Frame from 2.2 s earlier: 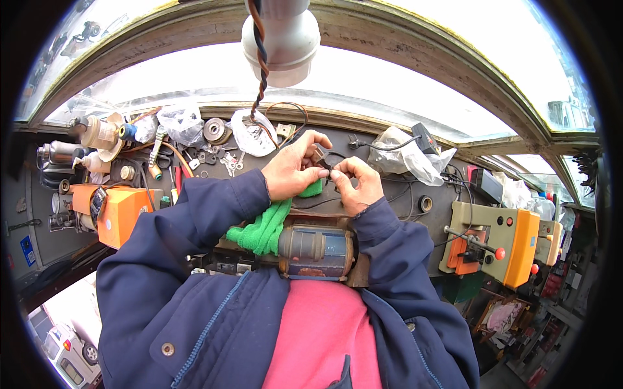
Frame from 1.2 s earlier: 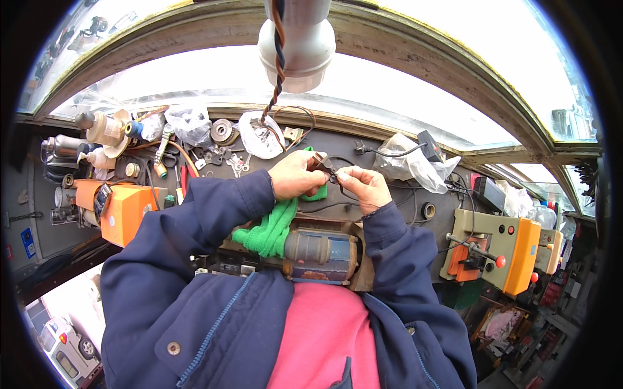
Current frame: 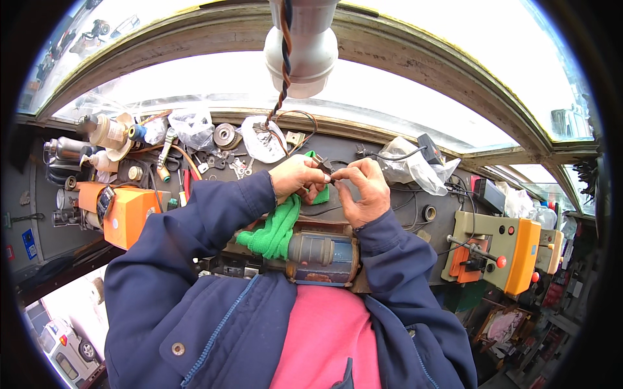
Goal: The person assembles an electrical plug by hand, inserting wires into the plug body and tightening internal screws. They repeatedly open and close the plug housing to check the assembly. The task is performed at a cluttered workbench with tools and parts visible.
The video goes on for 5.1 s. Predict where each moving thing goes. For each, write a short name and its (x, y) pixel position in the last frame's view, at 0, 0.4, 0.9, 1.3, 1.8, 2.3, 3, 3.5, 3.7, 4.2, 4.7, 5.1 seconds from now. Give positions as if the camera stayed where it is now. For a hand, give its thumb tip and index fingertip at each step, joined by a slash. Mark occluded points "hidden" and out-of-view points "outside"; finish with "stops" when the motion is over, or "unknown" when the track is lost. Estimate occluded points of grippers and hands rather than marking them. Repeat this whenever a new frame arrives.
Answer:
black electrical plug with thin cord: (323, 167) (325, 169) (326, 167) (326, 166) (327, 167) (332, 170) (331, 168) (331, 170) (328, 170) (336, 170) (338, 173) (343, 173)
left hand: (328, 178)/(322, 184) (330, 180)/(326, 185) (329, 176)/(323, 183) (327, 174)/(322, 182) (331, 180)/(329, 184) (338, 186)/(348, 168) (335, 173)/(339, 168) (335, 176)/(338, 173) stops
right hand: (344, 184)/(341, 176) (346, 179)/(347, 172) (347, 182)/(351, 171) (341, 188)/(344, 177) (350, 183)/(355, 180) (352, 177)/(357, 173) (349, 177)/(351, 165) (346, 178)/(348, 176) (349, 186)/(348, 179) (353, 174)/(357, 179) (349, 175)/(352, 179) (348, 175)/(348, 175)

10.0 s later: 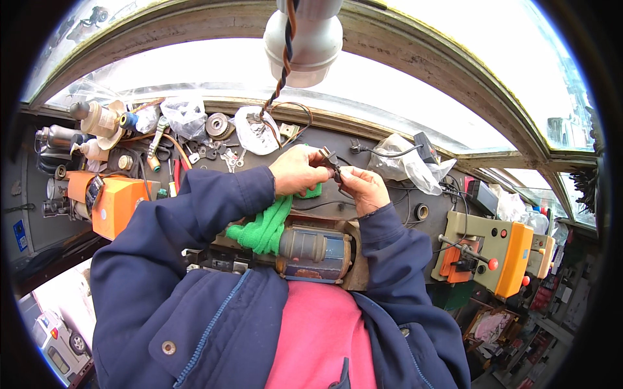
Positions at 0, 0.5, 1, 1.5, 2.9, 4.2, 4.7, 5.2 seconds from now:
black electrical plug with thin cord: (332, 162) (333, 167) (322, 165) (321, 168) (330, 173) (332, 179) (332, 175) (331, 169)
left hand: (331, 175)/(331, 174) (325, 171)/(339, 162) (329, 165)/(326, 163) (326, 177)/(332, 173) (332, 178)/(335, 170) (325, 179)/(338, 173) (324, 177)/(331, 168) (327, 175)/(337, 162)
right hand: (342, 172)/(336, 172) (342, 169)/(334, 171) (323, 183)/(323, 175) (334, 177)/(339, 171) (348, 171)/(351, 175) (339, 171)/(340, 176) (341, 172)/(345, 169) (337, 177)/(332, 175)

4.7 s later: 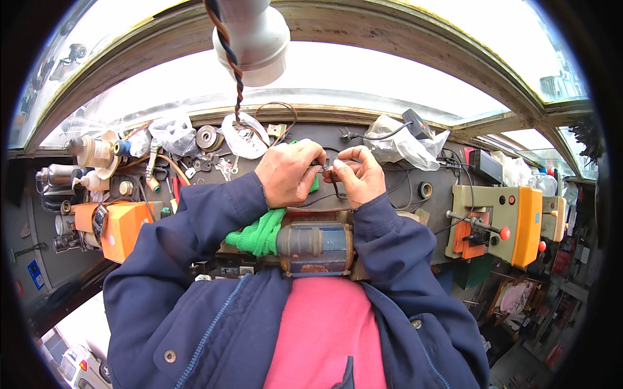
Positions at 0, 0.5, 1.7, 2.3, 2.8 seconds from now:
left hand: (315, 171)/(320, 160) (318, 168)/(325, 153) (323, 165)/(323, 165) (319, 164)/(328, 150) (319, 167)/(318, 159)
right hand: (333, 162)/(336, 159) (330, 168)/(325, 167) (333, 164)/(328, 166) (335, 162)/(327, 165) (327, 167)/(320, 165)

